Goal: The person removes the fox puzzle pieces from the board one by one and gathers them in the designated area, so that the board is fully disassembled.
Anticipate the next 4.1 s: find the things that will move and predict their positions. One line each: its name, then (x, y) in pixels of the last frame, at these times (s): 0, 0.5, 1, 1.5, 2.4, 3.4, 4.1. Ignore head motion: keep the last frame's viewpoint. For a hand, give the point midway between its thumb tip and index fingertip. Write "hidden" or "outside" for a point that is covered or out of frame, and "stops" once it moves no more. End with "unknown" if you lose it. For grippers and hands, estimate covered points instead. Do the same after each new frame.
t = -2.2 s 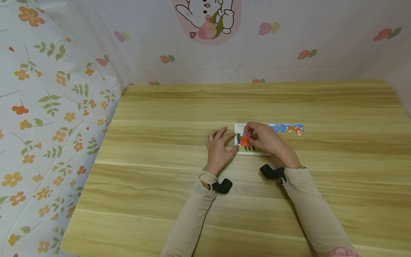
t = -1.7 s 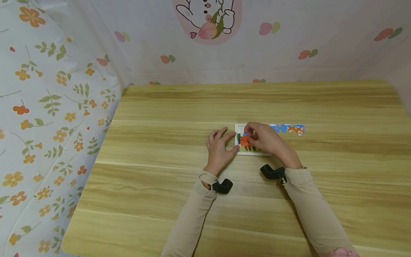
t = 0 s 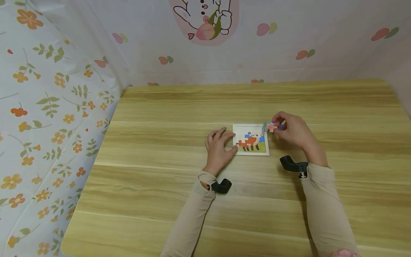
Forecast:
puzzle piece with green tree and orange fox back: (269, 128) (275, 135) (275, 138) (275, 139) (274, 138) (271, 142) hidden
right hand: (277, 127) (284, 135) (282, 138) (282, 138) (282, 139) (271, 135) (257, 140)

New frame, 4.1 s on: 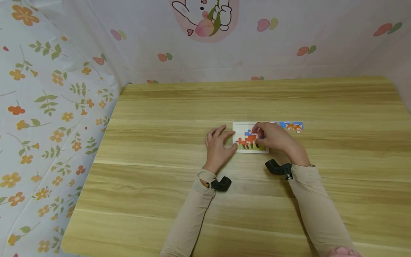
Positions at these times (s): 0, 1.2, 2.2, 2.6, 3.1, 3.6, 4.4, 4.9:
puzzle piece with orange fox body and blue sky: (250, 136) (251, 136) (250, 135) (250, 135) (250, 134) (259, 130) (285, 126) (288, 132)
right hand: (257, 137) (257, 137) (256, 137) (256, 137) (256, 137) (267, 131) (291, 126) (294, 132)

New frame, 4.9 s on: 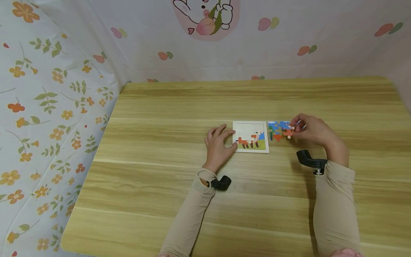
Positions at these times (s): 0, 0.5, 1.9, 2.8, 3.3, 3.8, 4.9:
puzzle piece with white fox chest and blue sky: (260, 136) (260, 136) (260, 136) (260, 136) (260, 136) (261, 136) (273, 129)
right hand: (294, 132) (294, 137) (295, 131) (265, 138) (265, 137) (265, 137) (279, 131)

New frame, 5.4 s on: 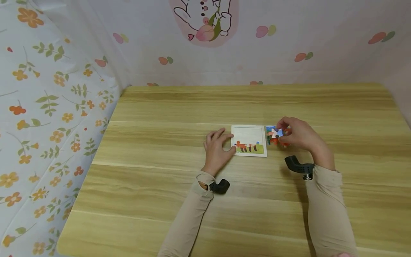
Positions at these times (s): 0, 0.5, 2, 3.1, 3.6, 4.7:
puzzle piece with white fox chest and blue sky: (276, 133) (281, 134) (297, 135) (299, 141) stops
right hand: (281, 135) (287, 135) (301, 137) (303, 143) (303, 144) (298, 136)

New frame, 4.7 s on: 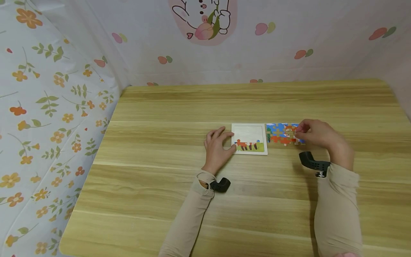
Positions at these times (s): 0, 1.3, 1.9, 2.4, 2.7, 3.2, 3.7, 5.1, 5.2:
puzzle piece with grass and orange fox tail: (240, 146) (240, 146) (240, 146) (240, 145) (240, 145) (240, 146) (240, 146) (273, 134) (275, 137)
right hand: (299, 134) (246, 146) (246, 146) (246, 146) (246, 146) (245, 147) (245, 147) (279, 137) (280, 139)

